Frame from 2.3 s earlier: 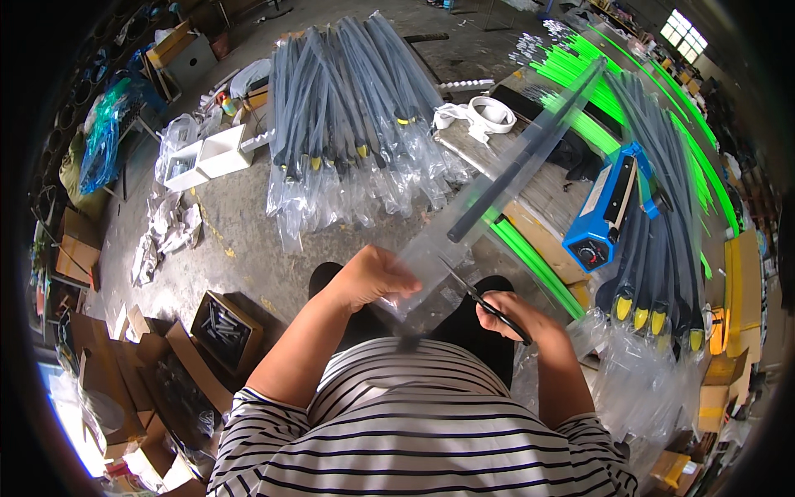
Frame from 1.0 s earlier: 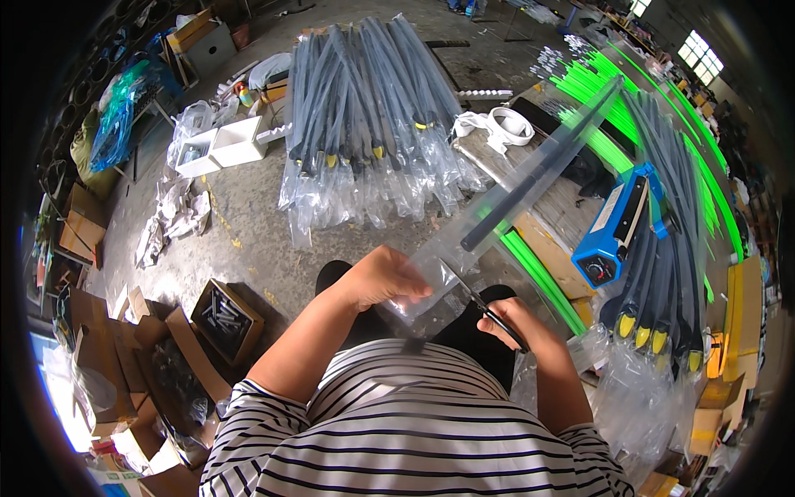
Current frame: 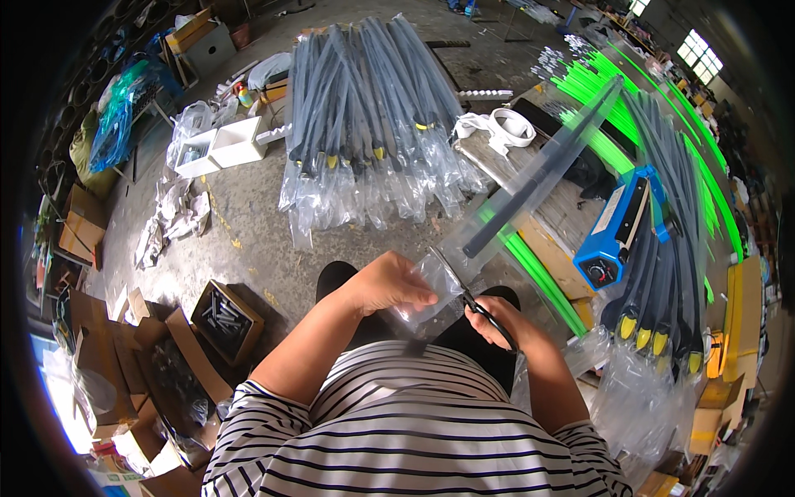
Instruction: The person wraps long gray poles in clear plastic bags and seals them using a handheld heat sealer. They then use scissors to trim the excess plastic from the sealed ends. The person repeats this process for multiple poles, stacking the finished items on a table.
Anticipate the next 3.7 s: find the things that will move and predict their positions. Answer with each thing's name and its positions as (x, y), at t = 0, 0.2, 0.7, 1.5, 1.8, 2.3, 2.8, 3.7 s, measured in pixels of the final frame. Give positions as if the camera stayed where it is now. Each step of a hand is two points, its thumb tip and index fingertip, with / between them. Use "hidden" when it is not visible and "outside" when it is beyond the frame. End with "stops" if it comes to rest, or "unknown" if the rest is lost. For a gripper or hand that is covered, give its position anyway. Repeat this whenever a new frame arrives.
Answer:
gray pole in clear plastic sleeve: (528, 188) (529, 189) (530, 187) (536, 184) (566, 158) (645, 111) (605, 32) (715, 340)
black-handled scissors: (468, 297) (470, 296) (490, 299) (500, 325) (499, 325) (538, 353) (683, 418) (711, 420)
clear plastic offcut: (429, 302) (429, 302) (411, 308) hidden hidden hidden hidden hidden
left hand: (433, 300)/(426, 296) (433, 302)/(424, 298) (404, 287)/(399, 269) (442, 220)/(444, 233) (498, 233)/(498, 234) (515, 268)/(516, 260) (444, 206)/(436, 216) (363, 181)/(363, 114)
right hand: (467, 319)/(482, 325) (463, 316)/(482, 320) (479, 326)/(491, 337) (487, 357)/(491, 353) (495, 359)/(501, 360) (572, 386)/(579, 388) (686, 425)/(686, 427) unknown

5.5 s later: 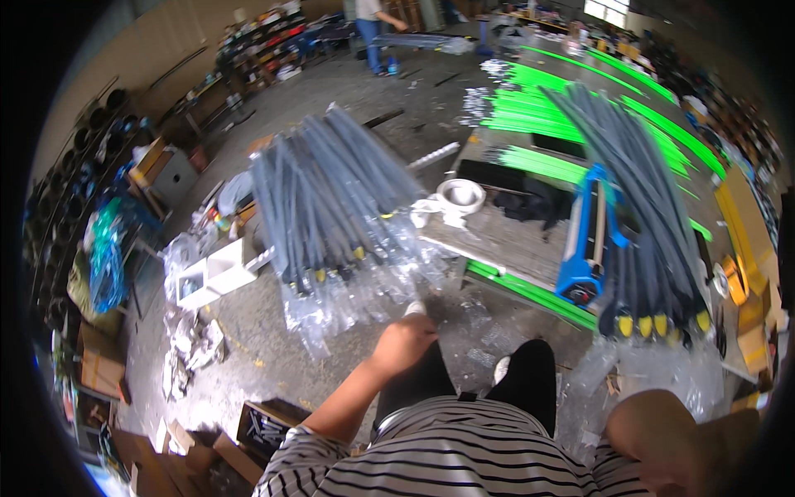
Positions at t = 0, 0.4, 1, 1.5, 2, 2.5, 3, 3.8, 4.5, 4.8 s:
gray pole in clear plastic sleeve: hidden hidden hidden (355, 224) (387, 261) (373, 247) (400, 244) (359, 244) (353, 244) (346, 248)
left hand: (429, 338)/(429, 331) (386, 333)/(381, 326) (382, 261)/(370, 265) (427, 300)/(426, 299) (392, 288)/(403, 290) (352, 230)/(360, 234) (450, 297)/(456, 291) (341, 250)/(346, 243) (322, 248)/(328, 241) (332, 253)/(336, 245)

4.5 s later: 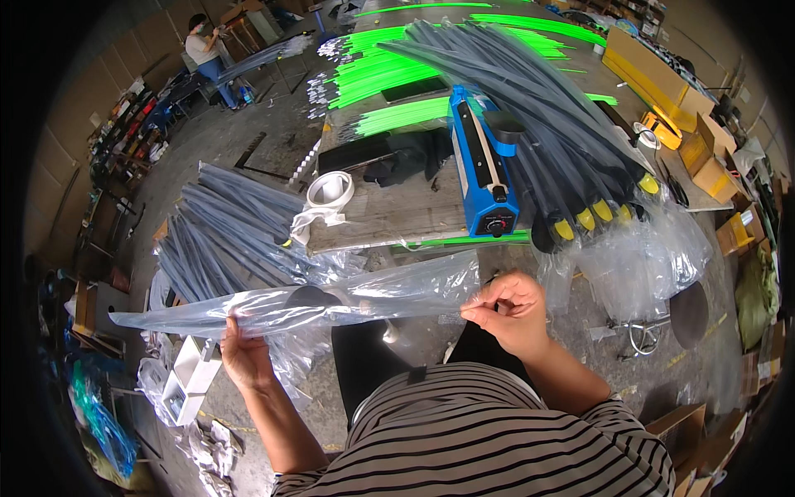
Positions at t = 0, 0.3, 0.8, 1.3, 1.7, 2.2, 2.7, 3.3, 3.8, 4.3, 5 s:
gray pole in clear plastic sleeve: (238, 312) (248, 311) (237, 317) (244, 311) (264, 282) (315, 190) (285, 187) (284, 195) stops
left hand: (228, 323)/(230, 314) (238, 323)/(237, 314) (238, 323)/(240, 320) (240, 317)/(243, 315) (265, 288)/(269, 281) (339, 188)/(340, 183) (299, 189)/(302, 188) stops
right hand: (470, 310)/(487, 297) (505, 271)/(514, 230) (484, 250)/(490, 262) (525, 237)/(491, 230) (515, 212)/(518, 224) (553, 152)/(562, 164) (551, 149)/(554, 154) (520, 177)/(523, 170) (514, 181)/(521, 170) (540, 166)/(531, 132) (534, 179)/(518, 161)

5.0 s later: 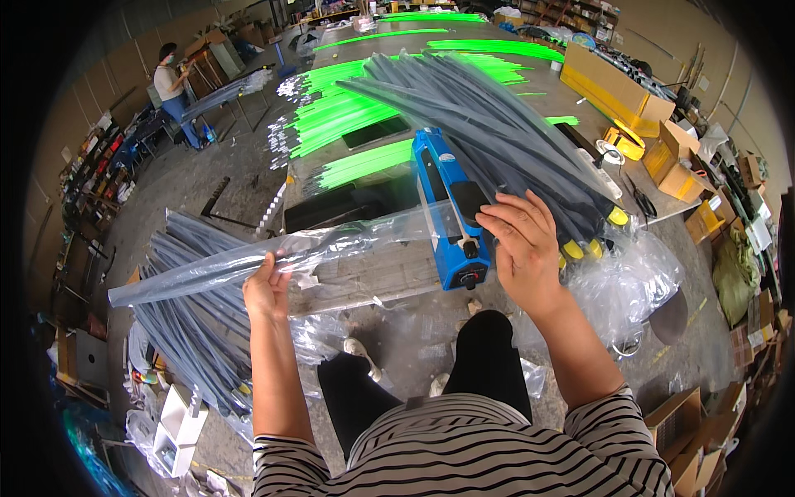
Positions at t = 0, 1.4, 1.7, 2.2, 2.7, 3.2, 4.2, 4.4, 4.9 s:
gray pole in clear plastic sleeve: (258, 261) (246, 263) (217, 302) (168, 365) (173, 257) (281, 278) (321, 384) (265, 372) (249, 360)
left hand: (267, 256)/(271, 251) (257, 257)/(259, 253) (217, 306)/(222, 296) (203, 374)/(202, 374) (275, 432)/(273, 428) (334, 443)/(334, 437) (309, 455)/(306, 450) (285, 440)/(274, 434) (268, 347)/(276, 326)
right hand: (506, 235)/(489, 220) (511, 246)/(504, 220) (473, 269)/(460, 266) (448, 302)/(443, 299) (354, 304)/(348, 284) outside/(288, 12) (328, 268)/(317, 263) (447, 213)/(426, 217) (492, 245)/(471, 240)

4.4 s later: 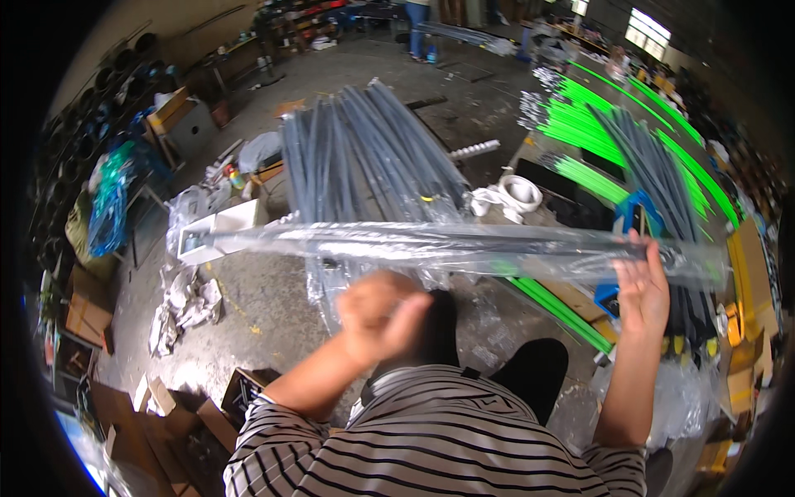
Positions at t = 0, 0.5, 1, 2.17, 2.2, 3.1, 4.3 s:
gray pole in clear plastic sleeve: (435, 244) (430, 223) (506, 256) (516, 185) (516, 186) (522, 176) (507, 177)
left hand: (435, 298)/(429, 286) (477, 226)/(487, 219) (533, 270)/(528, 255) (564, 205)/(556, 201) (565, 205)/(557, 202) (571, 201)/(563, 200) (552, 199)/(546, 194)
right hand: (656, 245)/(642, 238) (652, 290)/(641, 279) (602, 296)/(594, 289) (681, 287)/(689, 274) (681, 287)/(689, 271) (657, 292)/(658, 276) (657, 312)/(676, 303)

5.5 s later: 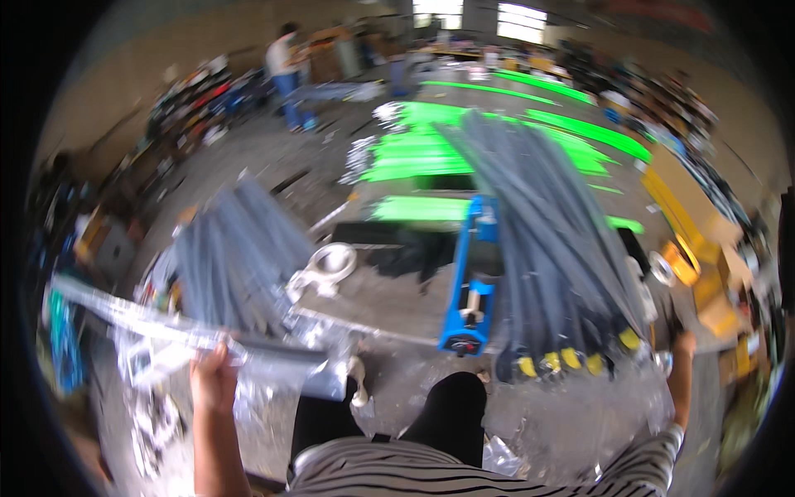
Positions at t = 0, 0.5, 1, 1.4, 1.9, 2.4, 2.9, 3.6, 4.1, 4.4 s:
black-handled scissors: hidden (730, 312) (400, 432) (371, 418) (377, 408) (384, 409) (383, 416) (388, 404) stops
gray pole in clear plastic sleeve: (186, 333) (198, 310) (202, 284) (204, 301) (212, 314) (211, 316) (209, 319) (213, 326) stops
clear plastic offcut: hidden hidden hidden hidden hidden hidden hidden (448, 373) (447, 357) (413, 386)
left hand: (219, 349)/(218, 331) (221, 316)/(226, 298) (201, 290)/(216, 269) (205, 306)/(216, 284) (209, 315)/(220, 294) (213, 318)/(222, 297) (208, 320)/(218, 299) (217, 328)/(225, 306) stops
right hand: (674, 336)/(683, 333) (718, 325)/(723, 324) (410, 481)/(390, 445) (366, 471)/(353, 427) (357, 444)/(366, 426) (356, 442)/(375, 436) (358, 449)/(376, 436) (361, 439)/(373, 424) (356, 436)/(377, 430) (351, 439)/(379, 430)

